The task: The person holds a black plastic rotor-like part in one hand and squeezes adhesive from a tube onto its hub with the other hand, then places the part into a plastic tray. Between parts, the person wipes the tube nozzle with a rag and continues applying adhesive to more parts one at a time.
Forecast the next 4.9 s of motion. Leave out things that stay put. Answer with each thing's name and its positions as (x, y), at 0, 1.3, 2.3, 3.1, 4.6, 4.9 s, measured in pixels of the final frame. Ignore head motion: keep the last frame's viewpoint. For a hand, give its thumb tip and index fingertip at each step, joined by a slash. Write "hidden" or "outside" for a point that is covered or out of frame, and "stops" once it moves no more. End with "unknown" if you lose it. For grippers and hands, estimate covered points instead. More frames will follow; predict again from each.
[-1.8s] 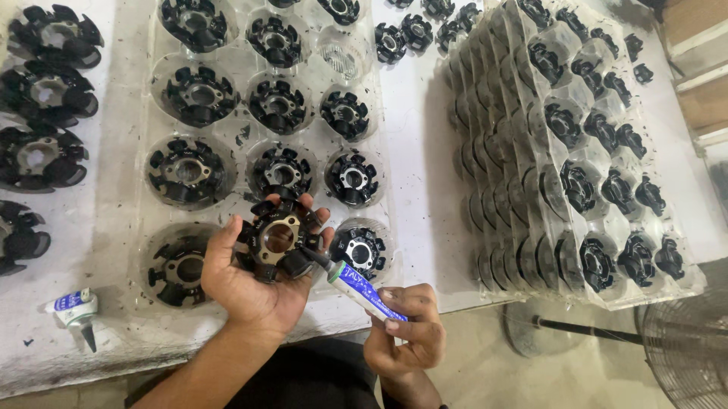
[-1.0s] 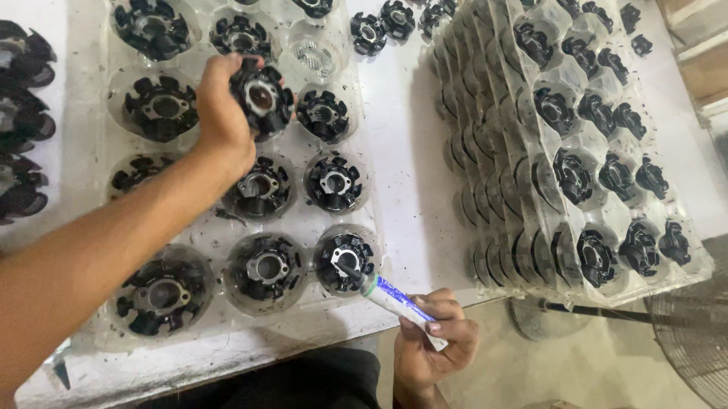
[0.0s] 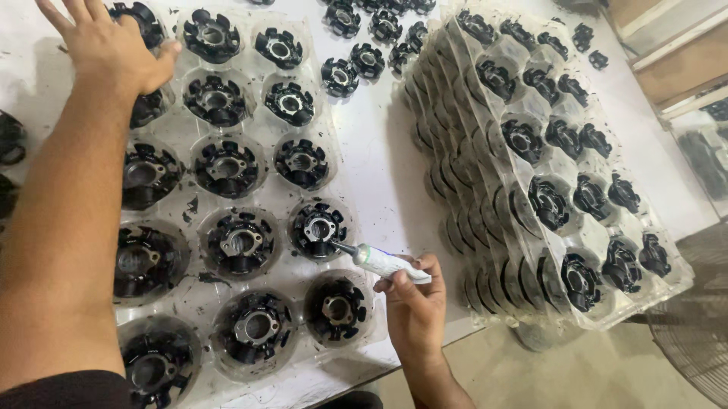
blue and white adhesive tube: (387, 264) (333, 338) (307, 332) (313, 333) (319, 332) (332, 321)
black rotor-like part: (134, 26) (181, 359) (156, 367) (169, 352) (193, 332) (188, 317)
left hand: (185, 33)/(119, 5) (161, 361)/(195, 294) (184, 329)/(209, 279) (173, 324)/(204, 278) (157, 302)/(201, 273) (150, 278)/(199, 253)
right hand: (403, 276)/(417, 266) (344, 344)/(376, 349) (334, 337)/(344, 354) (336, 336)/(347, 353) (333, 335)/(356, 355) (340, 329)/(371, 340)

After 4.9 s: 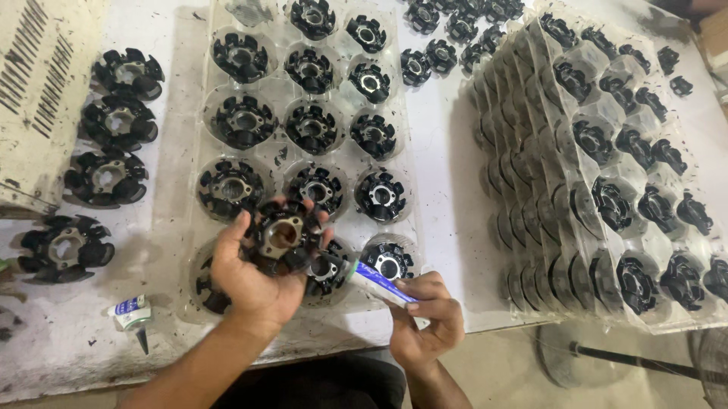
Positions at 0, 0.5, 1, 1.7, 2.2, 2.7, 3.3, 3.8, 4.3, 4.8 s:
blue and white adhesive tube: (381, 285) (428, 287) (438, 288) (441, 280) (377, 276) (372, 287) (371, 288) (373, 287) (381, 285) (374, 282)
black rotor-like part: (282, 235) (265, 101) (252, 4) stops
black rotor-like part: (312, 17) (312, 17) (323, 22) (366, 99) (274, 210) (272, 262) (272, 251) (279, 239) (278, 229) (284, 237)
right hand: (386, 295)/(415, 308) (429, 299)/(453, 305) (440, 301)/(464, 309) (448, 298)/(471, 298) (384, 290)/(409, 306) (382, 299)/(407, 318) (392, 298)/(402, 315) (392, 298)/(402, 315) (392, 292)/(411, 314) (393, 287)/(404, 309)

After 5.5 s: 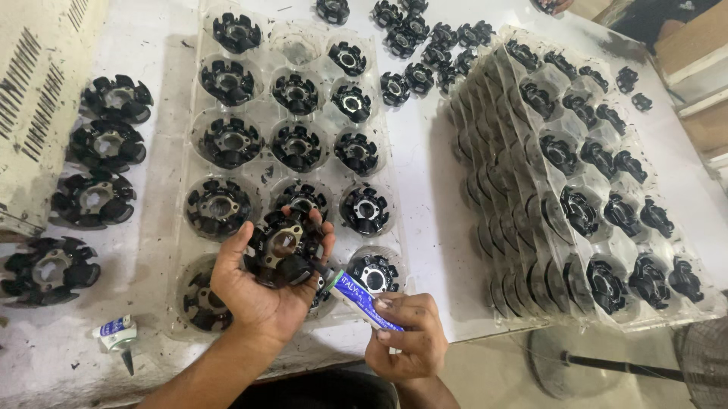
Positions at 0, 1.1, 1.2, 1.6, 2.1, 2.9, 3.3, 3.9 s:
blue and white adhesive tube: (362, 301) (433, 292) (430, 293) (431, 269) (422, 281) (375, 306) (372, 314) (375, 316)
black rotor-like part: (283, 245) hidden hidden (300, 43) stops
black rotor-like part: (347, 58) (347, 58) (347, 58) (353, 69) (403, 241) (330, 267) (329, 287) (324, 277)
right hand: (380, 311)/(387, 326) (431, 303)/(451, 314) (431, 305)/(451, 318) (429, 281)/(448, 293) (427, 297)/(449, 302) (381, 317)/(412, 335) (382, 326)/(401, 346) (390, 320)/(402, 338)

